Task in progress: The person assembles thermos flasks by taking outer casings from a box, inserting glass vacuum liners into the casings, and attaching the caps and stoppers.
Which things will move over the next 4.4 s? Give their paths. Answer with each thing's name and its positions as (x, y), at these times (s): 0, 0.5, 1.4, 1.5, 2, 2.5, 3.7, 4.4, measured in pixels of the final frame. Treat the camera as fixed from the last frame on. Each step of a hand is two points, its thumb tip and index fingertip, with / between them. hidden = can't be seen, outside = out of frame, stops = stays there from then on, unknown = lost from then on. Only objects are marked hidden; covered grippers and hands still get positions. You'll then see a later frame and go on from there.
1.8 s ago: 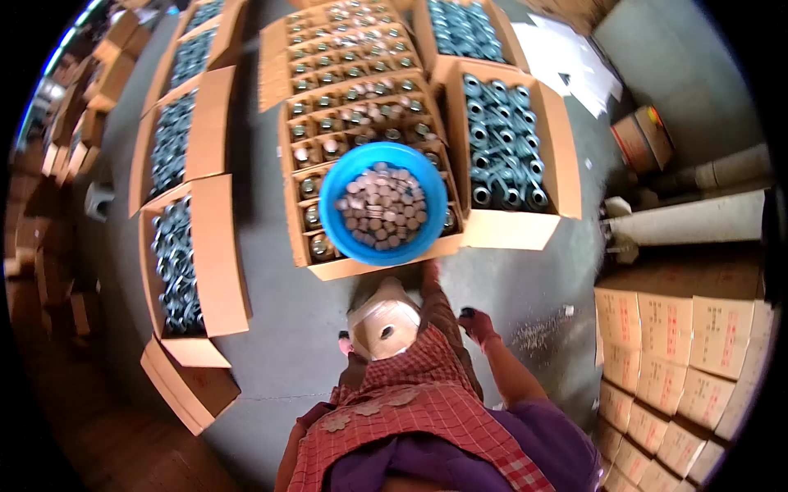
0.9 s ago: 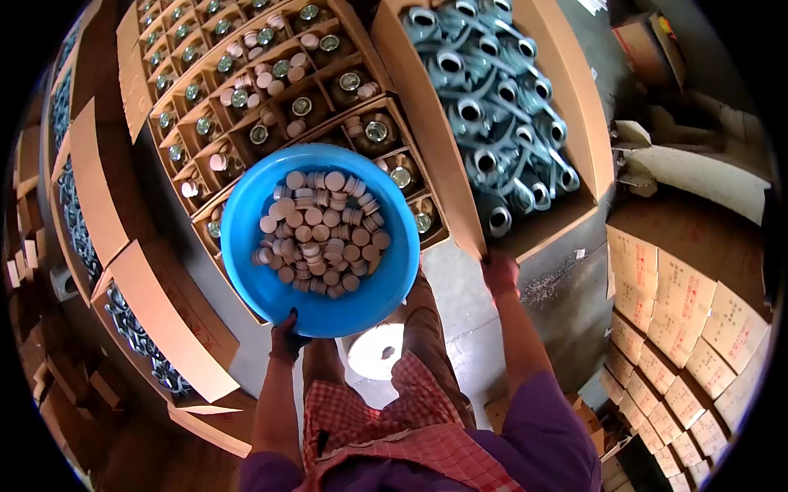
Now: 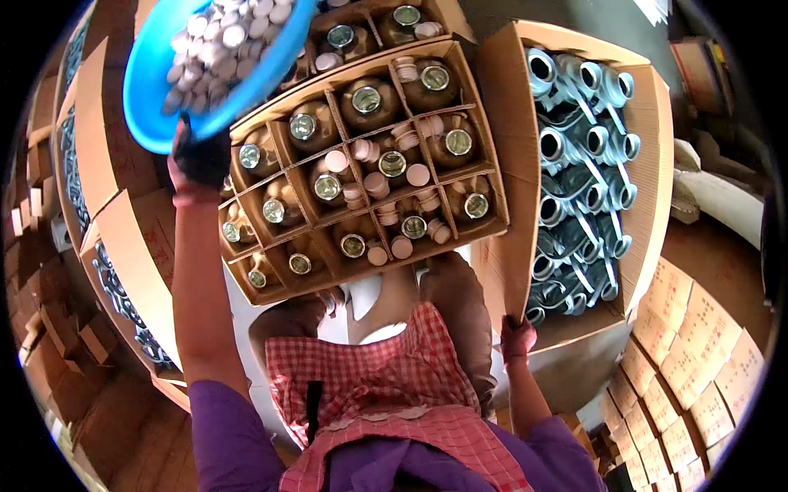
blue plastic basin of stoppers: (217, 59) (210, 24) stops
cardboard box of thermos casings: (579, 191) (573, 202) (558, 200) (558, 200) (562, 193) (567, 196) (610, 215) (589, 316)
left hand: (185, 126)/(203, 107) (292, 247)/(297, 231) (366, 321)/(368, 314) (369, 322)/(370, 315) (381, 335)/(372, 323) (355, 359)/(345, 340) (354, 332)/(346, 318) (365, 323)/(358, 306)
right hand: (503, 318)/(510, 318) (503, 314)/(517, 307) (434, 319)/(435, 314) (437, 325)/(438, 320) (507, 338)/(528, 323) (518, 332)/(526, 324) (535, 173)/(552, 156) (500, 382)/(502, 383)

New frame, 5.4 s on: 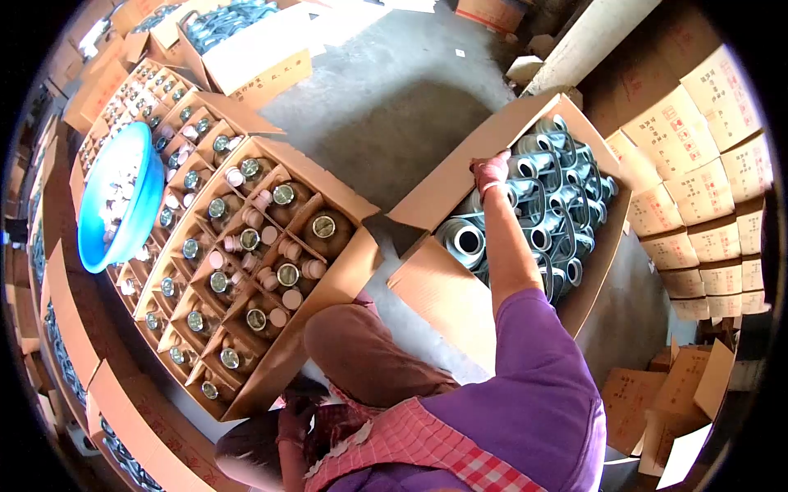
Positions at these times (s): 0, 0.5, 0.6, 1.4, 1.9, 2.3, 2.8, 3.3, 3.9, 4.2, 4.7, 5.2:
cardboard box of thermos casings: (529, 215) (474, 178) (459, 184) (443, 190) stops
blue-grey thermos casing: hidden hidden hidden (499, 308) (578, 392) (243, 458) (305, 391) (273, 480) (228, 477) (242, 480) (238, 467) (228, 449)
round blue-grey thermos base cap: hidden hidden hidden hidden (489, 414) (147, 484) (247, 348) (198, 459) (169, 462) (163, 443) (165, 430) (158, 406)
left hand: (312, 407)/(305, 397) (324, 411)/(314, 400) (327, 411)/(315, 402) (337, 423)/(322, 410) (348, 454)/(336, 429) (240, 453)/(234, 421) (277, 394)/(263, 378) (155, 446)/(158, 409) outside/(158, 475) (170, 456)/(142, 433) (184, 450)/(152, 419) (164, 419)/(144, 401)
right hand: (479, 151)/(479, 149) (401, 218)/(410, 176) (398, 254)/(395, 207) (500, 291)/(502, 256) (693, 393)/(704, 359) (552, 431)/(513, 422) outside/(293, 488) outside/(187, 474) (252, 348)/(236, 322) (276, 342)/(251, 313) (259, 347)/(242, 326) (261, 343)/(234, 319)

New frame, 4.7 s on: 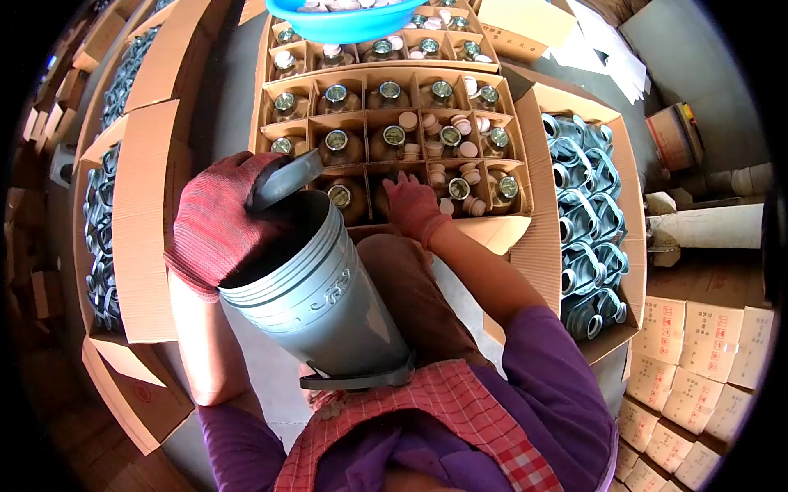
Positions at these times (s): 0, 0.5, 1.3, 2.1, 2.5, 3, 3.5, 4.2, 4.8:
blue-grey thermos casing: (323, 293) (322, 266) (349, 296) (382, 333) (384, 328) (387, 327) (378, 323) (384, 322) (384, 355)
round blue-grey thermos base cap: (284, 181) (289, 154) (221, 156) (164, 186) (304, 211) (376, 223) (362, 219) (381, 224) (399, 236)
silvered glass vacuum liner: (389, 200) (393, 197) (310, 96) (369, 225) (370, 222) hidden hidden hidden hidden
left hand: (282, 223)/(282, 155) (274, 173)/(277, 135) (264, 144)/(292, 118) (177, 193)/(214, 128) (290, 307)/(253, 215) (341, 306)/(337, 233) (343, 298)/(323, 225) (392, 295)/(367, 227) (429, 306)/(391, 233)
right hand: (387, 207)/(388, 178) (389, 206)/(385, 167) (345, 140)/(231, 6) (393, 267)/(340, 236) (452, 135)/(391, 97) (459, 210)/(422, 172) (470, 181)/(385, 146) (494, 161)/(385, 135) (496, 140)/(387, 124)

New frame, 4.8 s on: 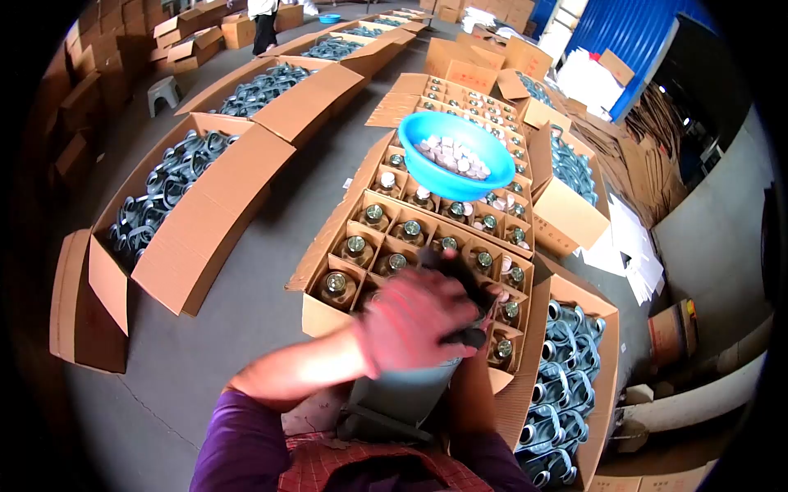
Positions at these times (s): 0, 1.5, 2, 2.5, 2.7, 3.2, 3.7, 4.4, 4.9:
blue-grey thermos casing: (406, 384) (448, 401) (554, 479) (559, 476) (535, 462) (515, 476) stops
blue-grey thermos casing: hidden hidden hidden hidden hidden (558, 429) (596, 450) (362, 322) (390, 384)
round blue-grey thermos base cap: (446, 320) (512, 348) (610, 452) (516, 487) hidden hidden hidden hidden hidden
round blue-grey thermos base cap: hidden hidden hidden hidden hidden hidden (545, 445) (359, 217) (413, 316)
round cork stopper: hidden hidden outside (610, 449) (553, 459) (510, 482) stops
left hand: (458, 348)/(453, 308) (389, 369)/(394, 364) (510, 426)/(519, 420) (511, 393)/(509, 393) (490, 391)/(499, 386) (484, 368)/(492, 371) (500, 420)/(505, 416) (350, 293)/(383, 286) (389, 259)/(436, 274)
right hand: (512, 291)/(458, 263) (537, 409)/(534, 376) outside/(498, 476) (595, 474)/(598, 467) (542, 472)/(548, 470) (549, 427)/(570, 413) (641, 474)/(658, 466) (446, 466)/(442, 452) (420, 352)/(420, 317)

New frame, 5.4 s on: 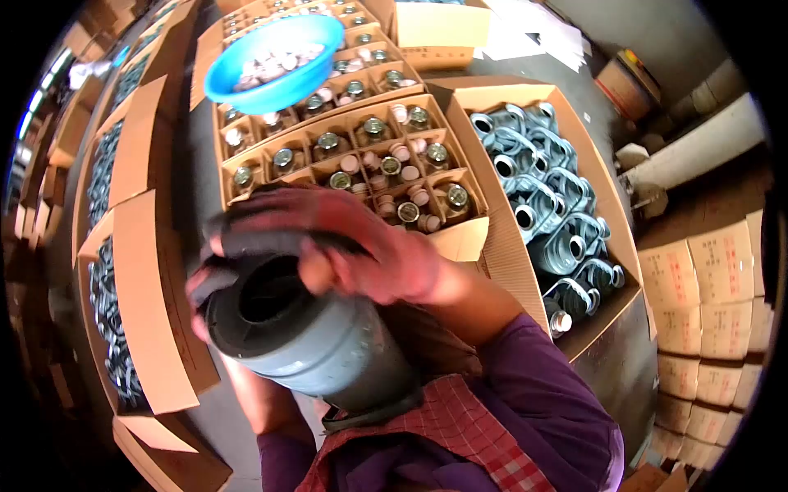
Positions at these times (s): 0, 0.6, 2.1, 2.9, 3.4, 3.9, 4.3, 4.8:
blue-grey thermos casing: (323, 338) (331, 323) (341, 307) (352, 334) (344, 346) (361, 351) (347, 353) (354, 357)
round blue-grey thermos base cap: (271, 301) (284, 218) (294, 192) (204, 181) (178, 290) (178, 225) (324, 265) (335, 296)
silvered glass vacuum liner: (456, 199) (456, 199) (462, 200) (266, 155) (303, 290) (326, 291) hidden hidden
round cork stopper: hidden (422, 185) hidden (325, 293) hidden hidden hidden hidden
left hand: (206, 278)/(221, 244) (282, 246)/(263, 206) (264, 199)/(263, 180) (260, 170)/(286, 169) (212, 255)/(234, 236) (142, 271)/(142, 234) (314, 360)/(283, 278) (342, 389)/(301, 319)
right hand: (308, 279)/(246, 226) (415, 200)/(416, 196) (451, 201)/(443, 178) (338, 233)/(237, 245) (352, 266)/(282, 214) (337, 293)/(334, 253) (394, 185)/(333, 185) (424, 264)/(379, 240)

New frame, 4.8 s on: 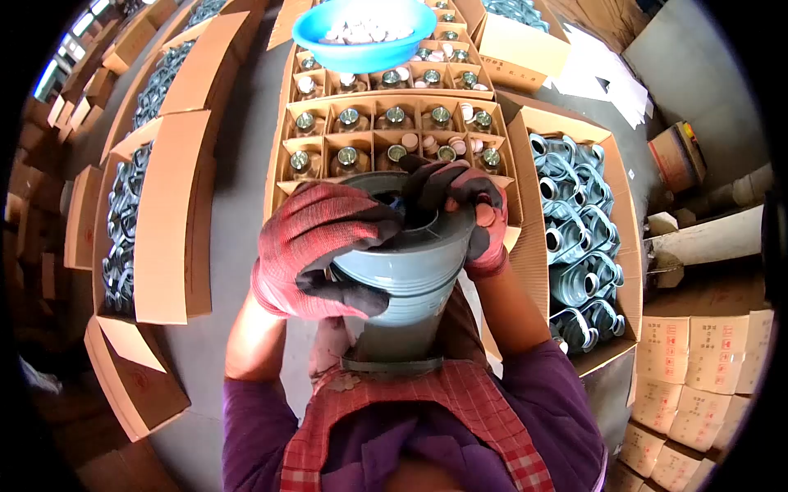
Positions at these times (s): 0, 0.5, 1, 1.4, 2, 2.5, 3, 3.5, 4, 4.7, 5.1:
blue-grey thermos casing: (399, 283) (388, 280) (393, 282) (391, 283) (382, 289) (381, 284) (380, 283) (377, 282) (385, 305) (406, 329) (392, 358)
round blue-grey thermos base cap: (401, 221) (390, 204) (399, 213) (390, 204) (377, 199) (380, 195) (396, 196) (405, 188) (386, 274) (445, 312) (395, 390)
left hand: (377, 311)/(372, 224) (349, 299)/(356, 208) (369, 298)/(366, 229) (378, 284)/(371, 205) (353, 235)/(355, 188) (370, 233)/(365, 187) (388, 231)/(383, 185) (417, 248)/(406, 198) (400, 230)/(424, 216) (395, 243)/(409, 249) (403, 278)/(421, 270)
right hand: (484, 217)/(444, 194) (474, 184)/(443, 170) (485, 221)/(460, 189) (423, 234)/(434, 191) (392, 185)/(405, 172) (477, 171)/(419, 161) (494, 170)/(418, 151) (488, 161)/(409, 156) (445, 290)/(406, 282) (439, 319)/(420, 292) (419, 406)/(380, 385)

